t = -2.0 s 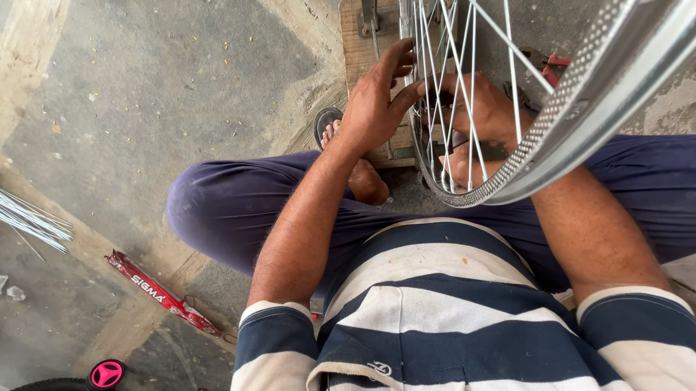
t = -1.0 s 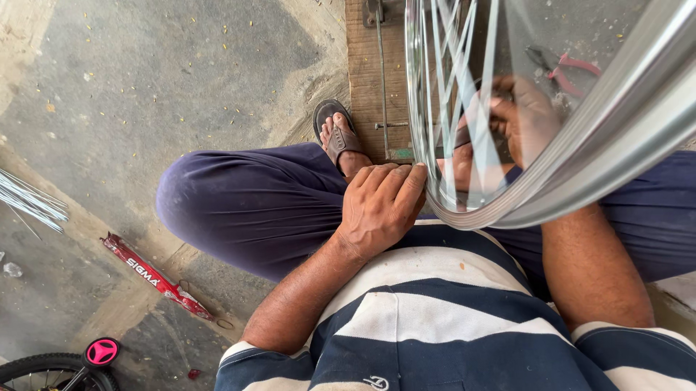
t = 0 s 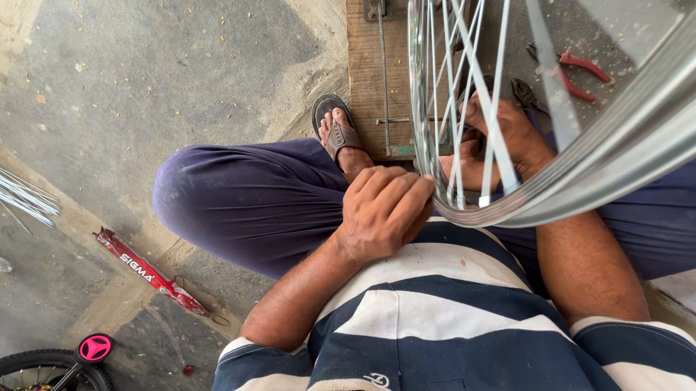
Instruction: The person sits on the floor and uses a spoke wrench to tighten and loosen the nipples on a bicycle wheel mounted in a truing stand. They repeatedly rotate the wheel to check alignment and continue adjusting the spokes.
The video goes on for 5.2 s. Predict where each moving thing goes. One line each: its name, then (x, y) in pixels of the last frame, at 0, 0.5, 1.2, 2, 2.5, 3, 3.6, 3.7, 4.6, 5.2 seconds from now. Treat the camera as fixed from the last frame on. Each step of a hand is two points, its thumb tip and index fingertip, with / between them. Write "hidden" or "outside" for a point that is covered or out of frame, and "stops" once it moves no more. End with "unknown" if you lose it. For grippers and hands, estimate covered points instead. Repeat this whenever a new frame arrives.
silver spoked bicycle wheel: (533, 98) (537, 89) (590, 66) (587, 61) (583, 64) (581, 53) (582, 40) (581, 40) (570, 46) (533, 72)
round metal spoke wrench: (484, 93) (487, 96) hidden hidden (487, 141) (473, 90) hidden hidden hidden (488, 75)
left hand: (431, 202)/(429, 177) (431, 179)/(428, 148) (513, 65)/(488, 20) (503, 63)/(477, 15) (510, 75)/(486, 28) (472, 49)/(466, 17) (479, 76)/(450, 1) (481, 76)/(452, 1) (468, 73)/(443, 2) (436, 172)/(442, 146)
right hand: (464, 108)/(458, 117) (489, 85)/(486, 76) (485, 113)/(488, 93) (450, 107)/(471, 73) (484, 139)/(474, 99) (483, 88)/(475, 70) (468, 95)/(464, 73) (465, 99)/(464, 79) (440, 111)/(451, 81) (504, 69)/(505, 60)

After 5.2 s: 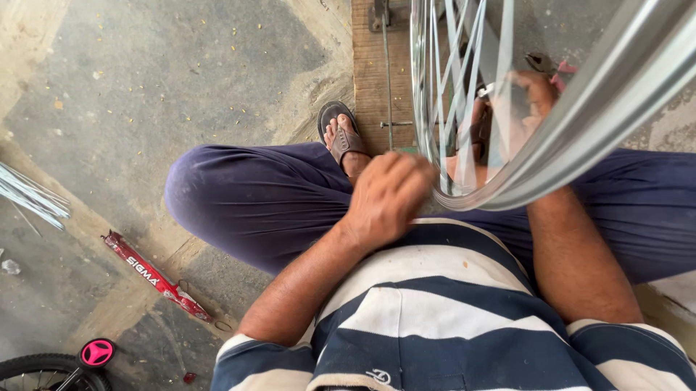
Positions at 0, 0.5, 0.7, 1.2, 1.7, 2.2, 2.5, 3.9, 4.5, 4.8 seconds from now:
silver spoked bicycle wheel: (527, 89) (524, 103) (523, 104) (524, 108) (538, 80) (577, 69) (580, 68) (573, 70) (575, 64) (577, 61)
round metal spoke wrench: (486, 90) (486, 91) (487, 89) (490, 88) (456, 118) (470, 125) hidden hidden (464, 115) (468, 105)
left hand: (436, 181)/(442, 157) (422, 182)/(424, 157) (420, 183)/(422, 159) (428, 194)/(427, 173) (456, 77)/(428, 35) (489, 75)/(466, 41) (491, 76)/(467, 39) (471, 67)/(473, 55) (470, 90)/(472, 74) (470, 111)/(472, 81)
right hand: (501, 85)/(503, 77) (491, 102)/(500, 85) (488, 100)/(496, 84) (485, 92)/(491, 83) (465, 119)/(454, 98) (481, 114)/(467, 95) (455, 101)/(472, 81) (476, 107)/(470, 84) (467, 114)/(465, 92) (477, 113)/(470, 96)

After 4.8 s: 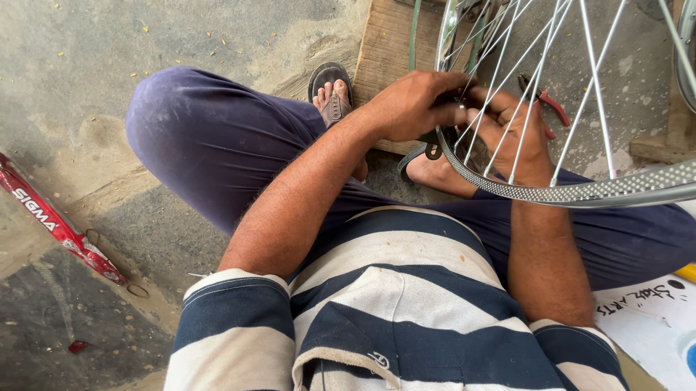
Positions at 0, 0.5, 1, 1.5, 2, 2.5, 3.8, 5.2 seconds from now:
silver spoked bicycle wheel: (565, 92) (558, 91) (570, 96) (520, 110) (520, 112) (525, 112) (564, 100) (554, 92)
round metal spoke wrench: (461, 106) (467, 104) (473, 101) (479, 98) (473, 102) (474, 102) hidden (501, 160)
left hand: (461, 112)/(468, 84) (454, 102)/(446, 69) (485, 207)/(486, 165) (403, 174)/(414, 152) (406, 175)/(419, 152) (412, 187)/(423, 162) (481, 85)/(478, 32) (530, 108)/(510, 76)
right hand: (468, 116)/(464, 98) (464, 103)/(457, 97) (466, 92)/(466, 90) (487, 117)/(481, 111) (480, 106)/(478, 107) (475, 108)/(478, 105) (462, 105)/(470, 88) (498, 152)/(488, 117)

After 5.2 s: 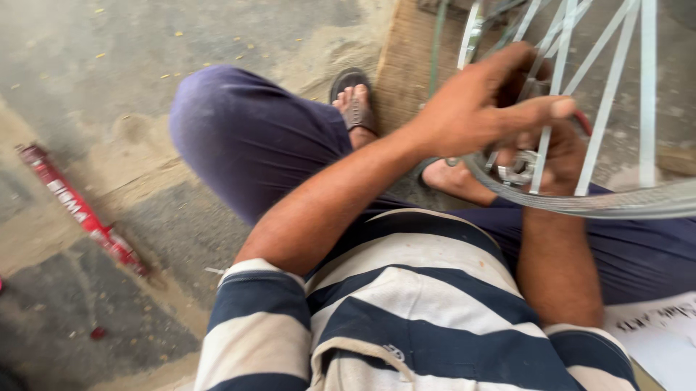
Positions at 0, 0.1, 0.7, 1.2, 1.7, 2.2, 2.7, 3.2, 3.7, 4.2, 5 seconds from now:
silver spoked bicycle wheel: (576, 100) (594, 97) (582, 105) (523, 115) (535, 120) (530, 104) (606, 110) (542, 121) (545, 123) (555, 129) (543, 126)
round metal spoke wrench: (520, 166) (503, 161) (454, 94) (446, 95) (439, 97) (433, 99) (462, 99) (493, 99) (486, 95) stops
left hand: (551, 115)/(532, 83) (542, 111)/(525, 69) (492, 96)/(480, 52) (446, 75)/(446, 65) (436, 129)/(444, 102) (436, 107)/(443, 65) (544, 232)/(548, 175) (420, 177)/(432, 151) (428, 177)/(440, 156) (439, 198)/(447, 180) (420, 174)/(431, 152)
right hand: (518, 158)/(508, 124) (508, 158)/(502, 123) (471, 105)/(472, 84) (445, 108)/(451, 91) (459, 120)/(461, 108) (439, 106)/(444, 76) (460, 78)/(464, 73) (507, 100)/(508, 98) (499, 89)/(495, 89) (496, 94)/(497, 96) (497, 100)/(494, 98)

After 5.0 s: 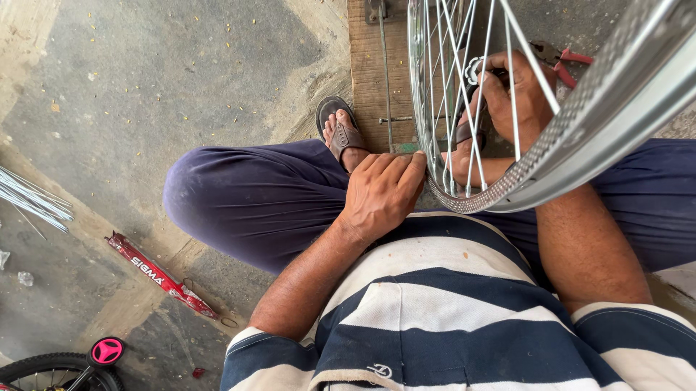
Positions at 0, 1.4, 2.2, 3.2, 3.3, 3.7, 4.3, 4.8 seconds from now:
silver spoked bicycle wheel: (531, 92) (577, 46) (577, 39) (556, 17) (546, 19) (523, 63) (520, 86) (527, 95)
round metal spoke wrench: (475, 72) hidden (490, 76) (466, 83) (464, 83) (457, 85) (473, 83) hidden
left hand: (422, 175)/(423, 151) (481, 59)/(460, 6) (469, 48)/(460, 17) (450, 98)/(436, 74) (439, 95)/(430, 69) (497, 206)/(476, 147) (419, 175)/(421, 149) (423, 176)/(426, 151)
right hand: (488, 75)/(485, 74) (460, 88)/(459, 79) (488, 69)/(483, 52) (454, 83)/(450, 77) (442, 87)/(442, 74) (469, 79)/(473, 67) (491, 75)/(492, 76) (469, 120)/(467, 106)

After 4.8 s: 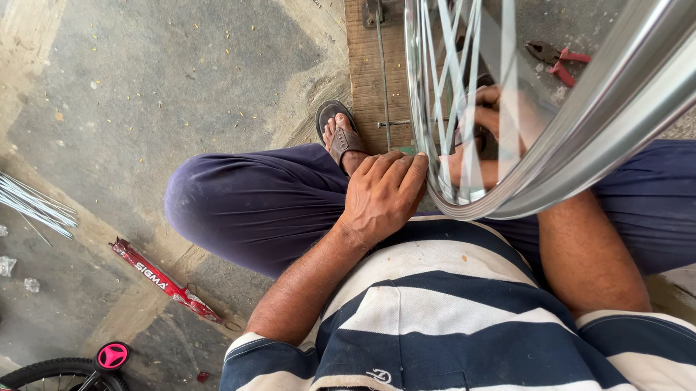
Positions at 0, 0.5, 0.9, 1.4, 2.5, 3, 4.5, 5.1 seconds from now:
silver spoked bicycle wheel: (524, 96) (524, 96) (528, 95) (557, 55) (578, 52) (577, 54) (559, 56) (510, 76)
left hand: (421, 178)/(424, 153) (420, 178)/(423, 154) (430, 182)/(431, 156) (479, 71)/(440, 13) (488, 76)/(463, 26) (487, 79)/(462, 29) (452, 87)/(429, 31) (438, 203)/(440, 179)
right hand: (467, 121)/(465, 106) (460, 110)/(462, 123) (461, 99)/(466, 117) (474, 102)/(467, 83) (467, 111)/(466, 90) (470, 107)/(477, 88) (443, 102)/(452, 94) (481, 96)/(485, 83)

